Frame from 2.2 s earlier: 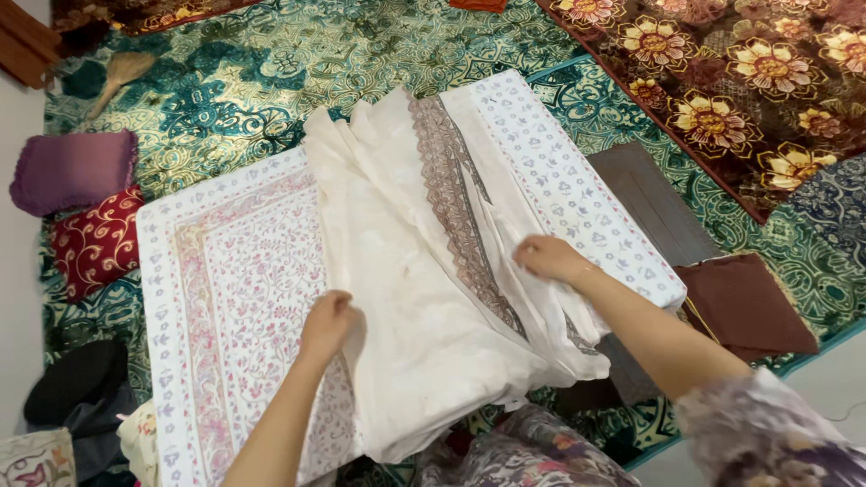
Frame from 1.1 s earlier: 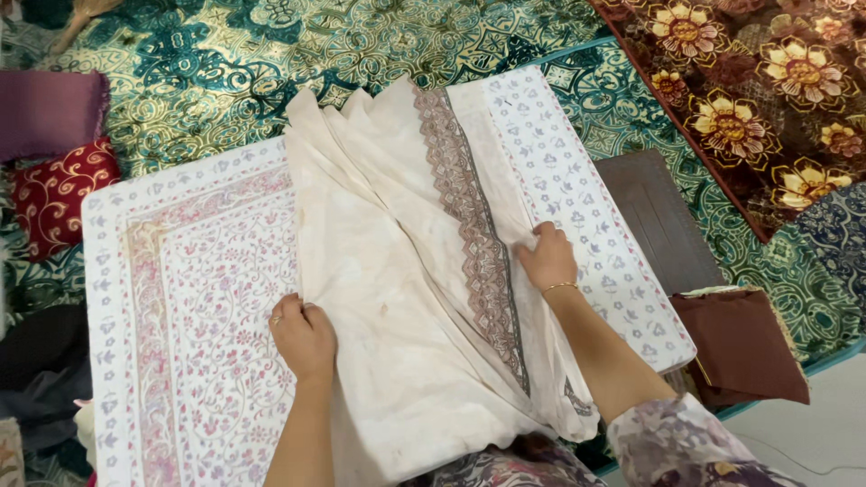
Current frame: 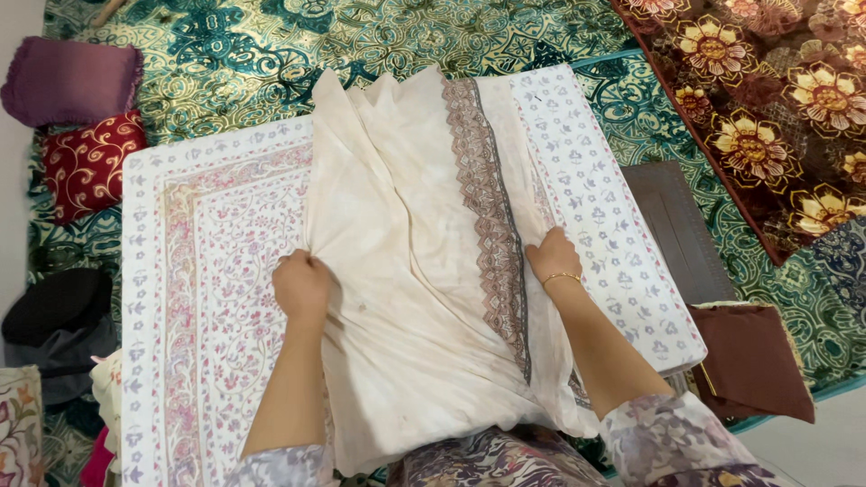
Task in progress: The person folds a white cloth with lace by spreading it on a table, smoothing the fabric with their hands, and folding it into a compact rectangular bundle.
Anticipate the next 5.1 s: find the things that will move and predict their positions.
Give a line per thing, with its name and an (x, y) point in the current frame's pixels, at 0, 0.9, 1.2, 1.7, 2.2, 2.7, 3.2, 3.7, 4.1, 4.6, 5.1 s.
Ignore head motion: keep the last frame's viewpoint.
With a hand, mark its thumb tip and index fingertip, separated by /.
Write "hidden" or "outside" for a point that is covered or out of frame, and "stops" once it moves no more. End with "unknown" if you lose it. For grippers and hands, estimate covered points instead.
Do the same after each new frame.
white cloth with brown lace border: (430, 264) (417, 271) (413, 271) (417, 274) (440, 267) (425, 96) (442, 117) (449, 183) (443, 122) (436, 114) (443, 265)
left hand: (311, 262)/(308, 263) (290, 281)/(297, 284) (294, 282)/(299, 291) (320, 283)/(315, 287) (232, 176)/(233, 166) outside outside outside outside (166, 185)/(167, 180) (303, 393)/(302, 391)
right hand: (529, 249)/(550, 241) (504, 263)/(532, 249) (505, 263)/(526, 253) (502, 263)/(515, 254) (597, 139)/(589, 128) outside outside outside outside (745, 86)/(737, 100) (603, 351)/(587, 354)

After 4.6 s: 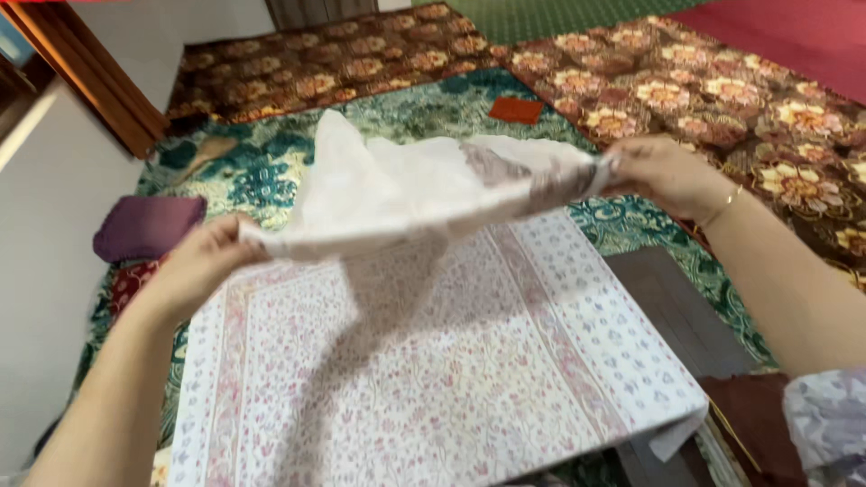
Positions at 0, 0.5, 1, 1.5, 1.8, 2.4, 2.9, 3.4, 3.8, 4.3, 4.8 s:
white cloth with brown lace border: (419, 196) (445, 325) (444, 326) (444, 314) (433, 301) (433, 285) (437, 291) (435, 281) (435, 284) (436, 307) (426, 283)
left hand: (261, 247)/(262, 244) (327, 453)/(325, 455) (345, 290)/(337, 293) (340, 254)/(335, 261) (305, 244)/(310, 258) (318, 238)/(318, 228) (325, 255)/(333, 255) (312, 244)/(320, 244) (295, 233)/(297, 233) (306, 243)/(301, 245) (439, 319)/(431, 297)
right hand: (605, 167)/(603, 175) (589, 387)/(578, 395) (531, 267)/(520, 258) (483, 227)/(476, 216) (500, 199)/(495, 198) (483, 204)/(473, 195) (446, 213)/(445, 211) (463, 188)/(463, 188) (508, 218)/(499, 221) (522, 213)/(527, 215) (443, 310)/(427, 288)

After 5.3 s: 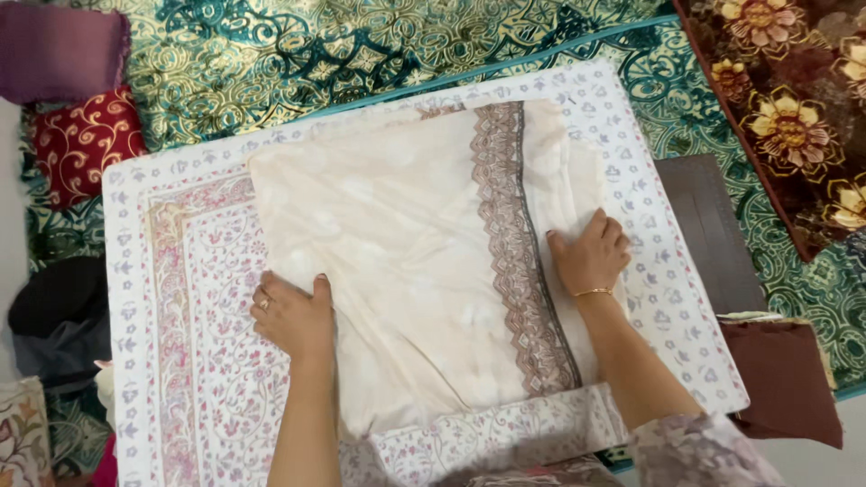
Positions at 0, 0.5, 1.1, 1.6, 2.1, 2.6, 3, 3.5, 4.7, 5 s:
white cloth with brown lace border: (433, 264) (435, 271) (439, 280) (404, 158) (445, 300) (446, 340) (451, 328) (447, 326) (392, 343) (382, 346)
left hand: (323, 281)/(263, 270) (318, 288)/(302, 292) (327, 276)/(296, 282) (186, 152)/(158, 137) (300, 392)/(300, 380) (275, 428)/(244, 401) (387, 339)/(387, 304) (317, 288)/(297, 258) (419, 325)/(450, 312) (392, 306)/(433, 306)
right hand: (549, 236)/(598, 207) (561, 246)/(603, 239) (554, 236)/(549, 240) (629, 108)/(639, 78) (607, 340)/(599, 316) (639, 357)/(646, 334) (456, 310)/(458, 272) (575, 286)/(593, 249) (479, 370)/(479, 349) (431, 407)/(417, 366)

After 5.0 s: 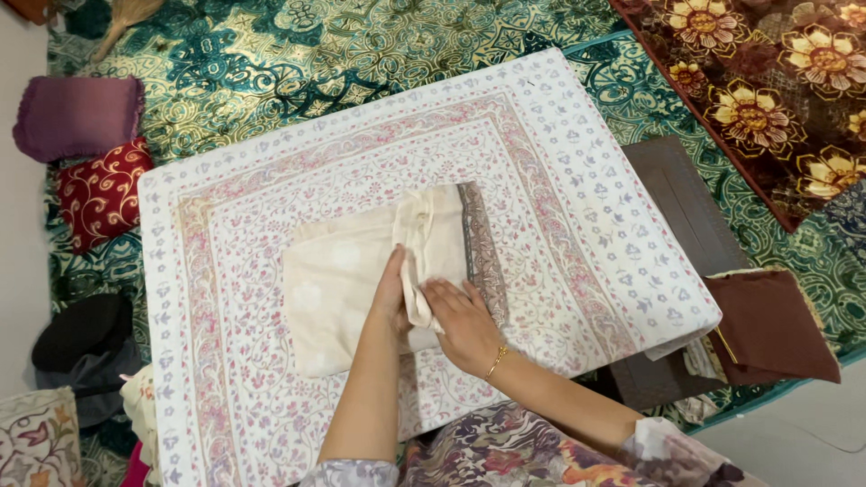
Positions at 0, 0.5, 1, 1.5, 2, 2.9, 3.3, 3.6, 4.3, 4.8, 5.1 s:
white cloth with brown lace border: (392, 277) (373, 282) (354, 290) (348, 283) (361, 291) (420, 265) (618, 250) (846, 282) (848, 353) (802, 326) (796, 327)
left hand: (398, 245)/(434, 248) (367, 275)/(351, 253) (290, 297)/(276, 286) (363, 253)/(348, 226) (325, 263)/(301, 243) (424, 337)/(404, 294) (533, 289)/(557, 255) (747, 237)/(764, 230) (826, 302)/(810, 300) (844, 280)/(812, 279) (782, 297)/(773, 279)
right hand: (439, 323)/(424, 287) (459, 286)/(450, 255) (385, 286)/(378, 248) (380, 255)/(369, 225) (402, 248)/(413, 211) (482, 288)/(486, 276) (688, 285)/(694, 276) outside outside outside/(852, 385) (829, 386)/(832, 393)

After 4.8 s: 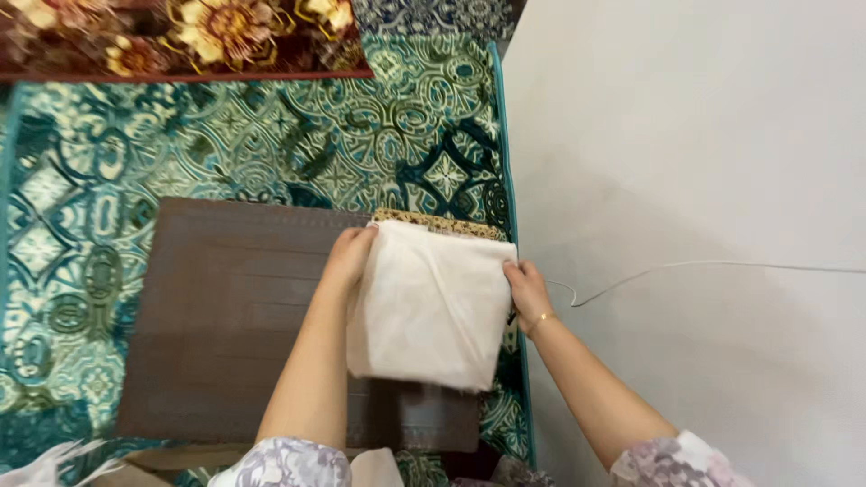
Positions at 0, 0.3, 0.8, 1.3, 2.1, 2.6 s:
white cloth with brown lace border: (430, 304) (433, 285) stops
left hand: (391, 236)/(382, 242) (392, 287)/(367, 277) (391, 245)/(378, 246) (365, 247)/(363, 252) (358, 351)/(356, 353) (402, 309)/(395, 282)
right hand: (509, 261)/(512, 263) (507, 273)/(515, 265) (493, 245)/(497, 235) (502, 240)/(503, 235) (473, 308)/(480, 277) (467, 297)/(477, 265)

